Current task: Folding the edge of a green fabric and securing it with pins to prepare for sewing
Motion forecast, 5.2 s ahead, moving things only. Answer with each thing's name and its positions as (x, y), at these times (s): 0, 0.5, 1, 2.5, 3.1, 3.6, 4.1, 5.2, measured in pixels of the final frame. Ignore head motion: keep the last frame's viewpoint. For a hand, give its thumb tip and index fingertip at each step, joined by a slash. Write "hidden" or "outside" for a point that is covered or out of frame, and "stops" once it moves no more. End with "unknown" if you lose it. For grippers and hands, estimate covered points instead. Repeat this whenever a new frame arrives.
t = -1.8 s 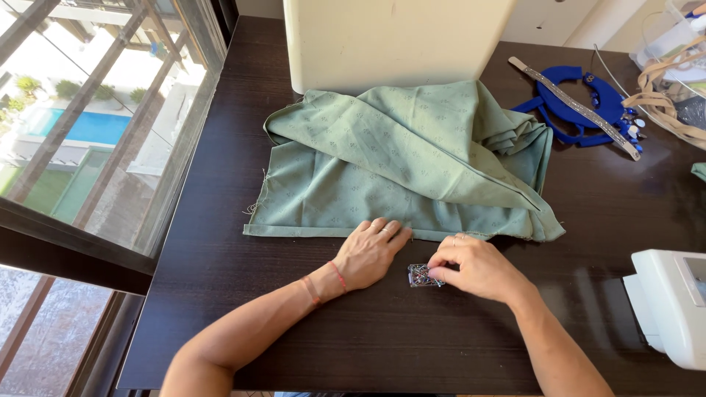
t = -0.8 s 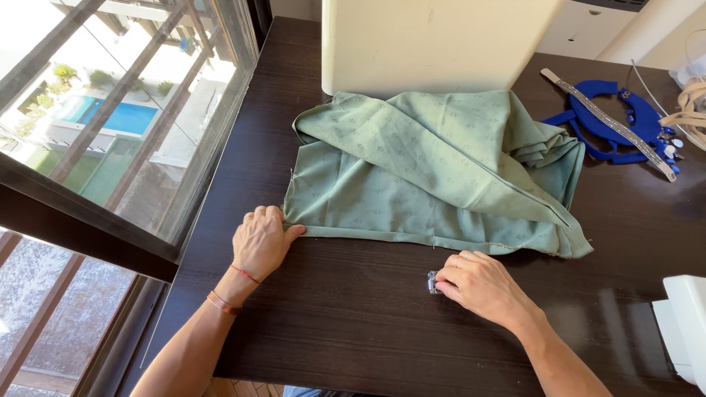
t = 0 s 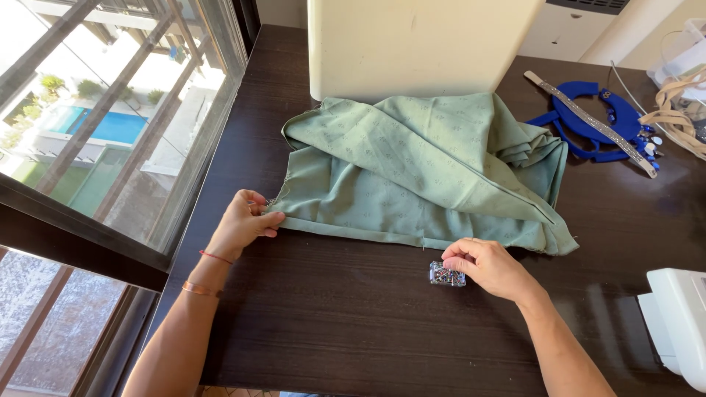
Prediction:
green fabric: (425, 174) (426, 173) (425, 174) (445, 172) stops
sewing pin: (443, 265) (457, 264) (466, 249) hidden hidden hidden (333, 259) (326, 262)
left hand: (282, 215)/(263, 204) (277, 216)/(260, 204) (274, 220)/(259, 207) (328, 252)/(323, 248) (327, 258)/(320, 254) (326, 260)/(295, 221) (324, 257)/(310, 252) (329, 249)/(318, 242)
right hand: (446, 264)/(449, 264) (460, 270)/(459, 260) (475, 256)/(466, 249) (397, 253)/(404, 250) (392, 254)/(401, 253) (383, 248)/(389, 246) (334, 262)/(344, 256) (324, 269)/(333, 265)

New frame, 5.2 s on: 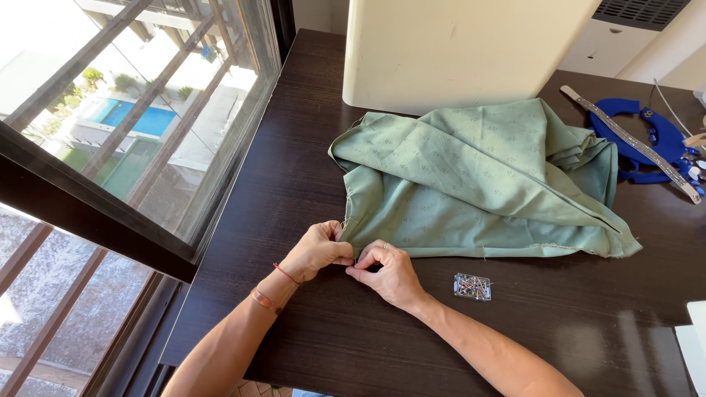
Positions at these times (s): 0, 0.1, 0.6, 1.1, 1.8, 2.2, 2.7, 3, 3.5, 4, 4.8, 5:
green fabric: (477, 182) (477, 183) (476, 181) (474, 181) (474, 181) (465, 180) (455, 178) (454, 177) (457, 167) (441, 163) (455, 164) (440, 193)
sewing pin: (350, 265) (350, 265) (348, 263) (351, 262) hidden hidden (297, 202) stops
left hand: (353, 252)/(343, 245) (355, 251)/(342, 244) (352, 252)/(339, 242) (350, 250)/(344, 238) (344, 244)/(336, 236) (302, 209)/(286, 194) (349, 209)/(354, 203) (447, 243)/(437, 243) (415, 136)/(415, 130) (323, 92)/(330, 90) (306, 124)/(309, 122) (324, 135)/(325, 129)
right hand: (348, 272)/(357, 269) (347, 270)/(357, 268) (349, 269)/(358, 267) (351, 269)/(359, 267) (347, 266)/(364, 257) (449, 243)/(452, 234) (509, 268)/(512, 260) (505, 251)/(503, 247) (515, 210)/(537, 214) (463, 235)/(481, 202) (653, 147)/(597, 168) (460, 212)/(497, 149)

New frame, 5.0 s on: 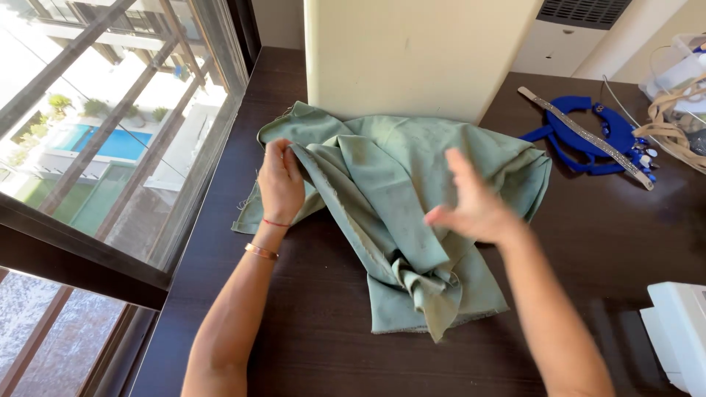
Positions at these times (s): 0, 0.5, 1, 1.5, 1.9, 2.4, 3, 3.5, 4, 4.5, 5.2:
green fabric: (406, 198) (407, 195) (418, 199) (419, 204) (420, 202) (395, 178) (409, 200) (405, 192) (398, 193) (404, 187) (421, 173)
left hand: (287, 150)/(288, 144) (285, 153)/(284, 148) (261, 162)/(262, 155) (382, 236)/(383, 210) (390, 187)/(384, 186) (191, 141)/(194, 136) (382, 243)/(363, 189) (339, 214)/(341, 213) (399, 245)/(375, 228) (396, 219)/(384, 196) (320, 237)/(274, 184)
right hand: (422, 216)/(454, 152) (452, 231)/(445, 192) (508, 187)/(570, 156) (431, 267)/(428, 233) (426, 244)/(434, 218) (514, 184)/(526, 180) (451, 209)/(456, 189) (488, 193)/(502, 170) (478, 225)/(485, 216) (437, 225)/(434, 222) (432, 239)/(440, 221)

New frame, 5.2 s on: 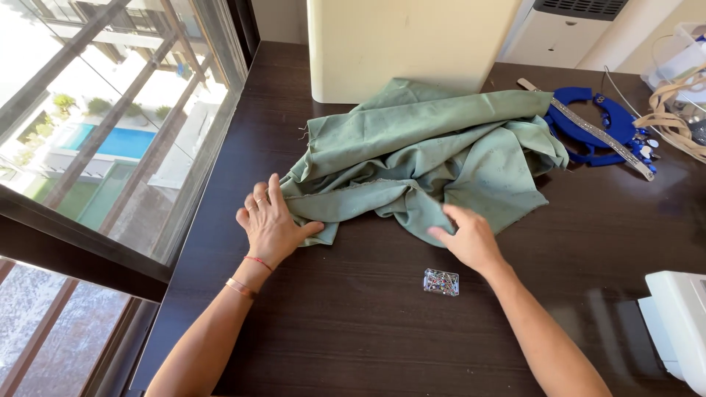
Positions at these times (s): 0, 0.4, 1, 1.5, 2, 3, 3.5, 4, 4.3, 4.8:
left hand: (319, 230)/(273, 177) (299, 214)/(304, 218) (301, 243)/(303, 249) (332, 235)/(333, 232) (325, 237)/(321, 235) (321, 240)/(315, 239) (323, 236)/(318, 234) (318, 235)/(312, 231) (322, 221)/(323, 223) (417, 273)/(412, 244)
right hand: (431, 231)/(440, 213) (517, 247)/(515, 252) (418, 247)/(423, 245) (406, 260)/(414, 240) (426, 244)/(428, 239) (416, 254)/(422, 246) (422, 239)/(432, 246) (419, 241)/(437, 249) (418, 241)/(437, 248) (418, 242)/(431, 241)

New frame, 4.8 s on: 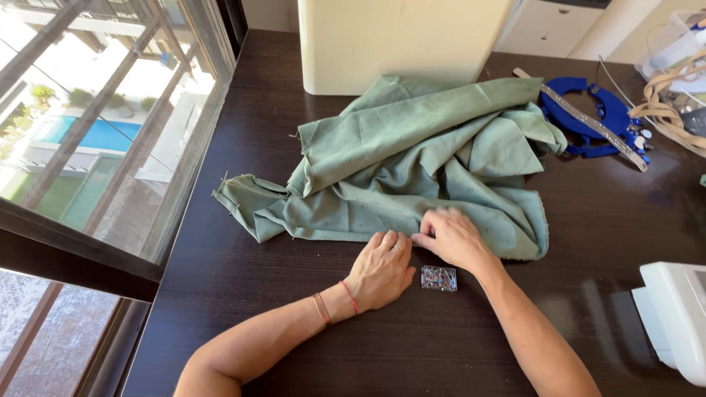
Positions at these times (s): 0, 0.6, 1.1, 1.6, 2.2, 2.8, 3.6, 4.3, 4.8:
sewing pin: hidden hidden hidden (447, 268) (412, 233) (407, 254) (406, 245) hidden hidden
left hand: (414, 270)/(409, 240) (411, 269)/(408, 241) (410, 269)/(408, 241) (410, 269)/(407, 242) (409, 272)/(405, 244) (400, 244)/(400, 243) (403, 240)/(396, 244) (385, 272)/(365, 228) (323, 241)/(297, 215)
right hand: (415, 238)/(428, 237) (437, 274)/(445, 282) (439, 277)/(449, 281) (445, 263)/(449, 266) (412, 232)/(422, 237) (407, 257)/(419, 255) (407, 246)/(416, 249) (462, 259)/(461, 244) (458, 255)/(456, 252)

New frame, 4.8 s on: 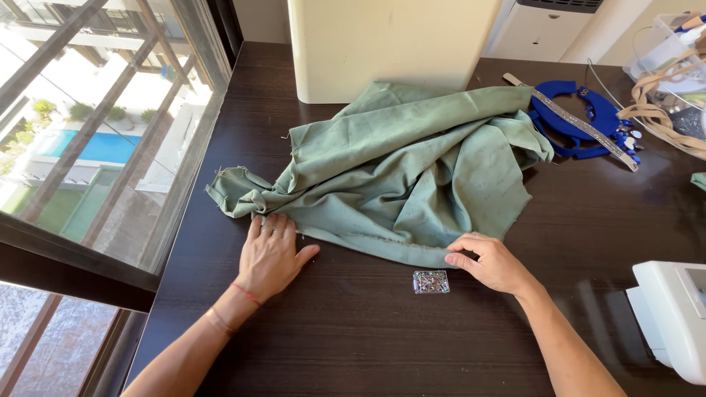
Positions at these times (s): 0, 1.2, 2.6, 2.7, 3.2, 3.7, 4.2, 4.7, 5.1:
sewing pin: hidden hidden hidden hidden hidden hidden hidden (438, 283) (442, 262)
left hand: (317, 247)/(291, 221) (330, 258)/(320, 253) (325, 257)/(314, 254) (326, 257)/(315, 255) (326, 243)/(315, 245) (325, 214)/(324, 216) (417, 257)/(416, 256) (414, 256)/(418, 254) (409, 257)/(410, 256)
right hand: (450, 257)/(449, 254) (464, 266)/(467, 257) (450, 275)/(453, 278) (449, 277)/(455, 283) (444, 260)/(455, 261) (435, 253)/(449, 254) (438, 250)/(449, 239) (439, 283)/(440, 281) (448, 251)/(444, 257)

